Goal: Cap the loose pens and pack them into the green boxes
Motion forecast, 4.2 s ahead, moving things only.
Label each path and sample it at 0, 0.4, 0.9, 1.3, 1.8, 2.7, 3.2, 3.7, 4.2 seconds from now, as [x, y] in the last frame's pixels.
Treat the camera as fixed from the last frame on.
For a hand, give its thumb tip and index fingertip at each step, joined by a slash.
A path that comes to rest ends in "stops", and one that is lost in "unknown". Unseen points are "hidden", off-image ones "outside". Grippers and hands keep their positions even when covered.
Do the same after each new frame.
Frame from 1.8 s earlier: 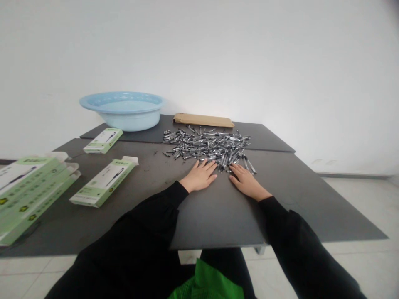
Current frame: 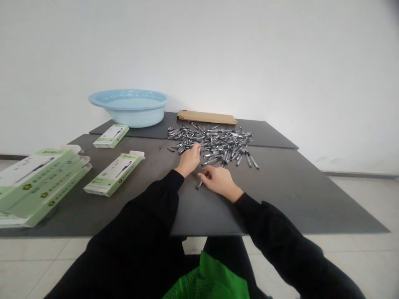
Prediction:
capped black gel pen: [202, 180] [211, 175] stops
clear pen barrel with black grip: hidden hidden hidden hidden hidden [229, 154] [245, 146] stops
left hand: [200, 151]/[202, 150] [202, 152]/[204, 152] [204, 153]/[207, 154] [204, 153]/[208, 152] [210, 155]/[208, 158] [217, 160]/[216, 167] [215, 158]/[213, 170] stops
right hand: [201, 176]/[206, 177] [212, 170]/[214, 173] [219, 162]/[217, 161] [217, 160]/[215, 161] [220, 154]/[218, 154] [232, 142]/[229, 151] [249, 138]/[244, 147] stops

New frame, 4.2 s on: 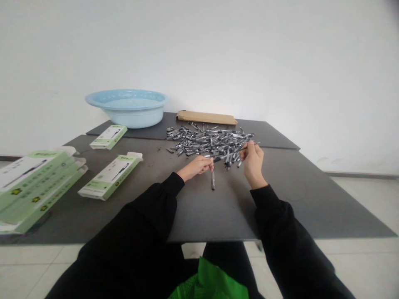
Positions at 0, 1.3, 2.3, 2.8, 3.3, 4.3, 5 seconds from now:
clear pen barrel with black grip: [247, 147] [197, 154] [198, 154] [199, 154] [201, 156] [201, 157] [204, 154]
left hand: [216, 158]/[212, 171] [201, 145]/[203, 157] [200, 147]/[202, 158] [202, 147]/[203, 158] [204, 149]/[206, 161] [206, 150]/[207, 162] [207, 149]/[208, 156]
right hand: [251, 139]/[246, 148] [222, 148]/[217, 145] [214, 151]/[214, 152] [213, 149]/[212, 150] [223, 140]/[221, 139] [216, 143]/[217, 143] [213, 144]/[213, 145]

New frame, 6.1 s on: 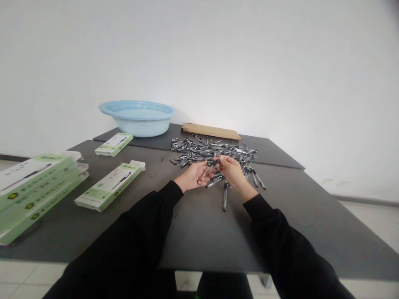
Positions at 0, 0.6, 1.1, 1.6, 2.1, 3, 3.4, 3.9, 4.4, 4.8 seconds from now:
right hand: [220, 157]/[219, 158] [220, 158]/[217, 159] [221, 157]/[220, 161] [219, 157]/[219, 161] [219, 157]/[219, 162] [219, 171]/[215, 171] stops

